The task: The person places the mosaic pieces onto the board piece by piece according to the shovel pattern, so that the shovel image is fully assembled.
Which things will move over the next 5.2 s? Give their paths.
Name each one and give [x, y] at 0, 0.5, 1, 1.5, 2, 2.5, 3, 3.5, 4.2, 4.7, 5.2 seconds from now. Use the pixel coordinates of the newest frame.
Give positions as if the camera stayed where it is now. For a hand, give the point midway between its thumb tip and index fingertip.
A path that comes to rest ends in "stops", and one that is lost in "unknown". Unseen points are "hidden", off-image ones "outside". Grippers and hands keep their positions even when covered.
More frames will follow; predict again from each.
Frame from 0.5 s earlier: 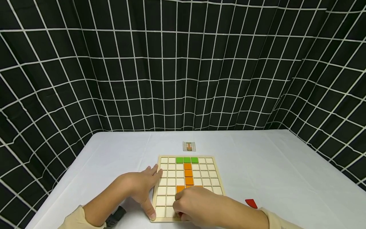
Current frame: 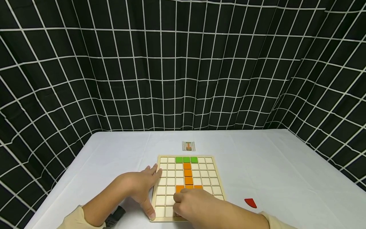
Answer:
red quarter-circle mosaic piece: [250, 203] [250, 203] [250, 203] [250, 201] [244, 200] [244, 198] [243, 199] [234, 203] [210, 211] [201, 213] hidden
right hand: [188, 218] [185, 218] outside [253, 206] [250, 202] [251, 203] [249, 202] [239, 209] [216, 212] [207, 214] [205, 214]

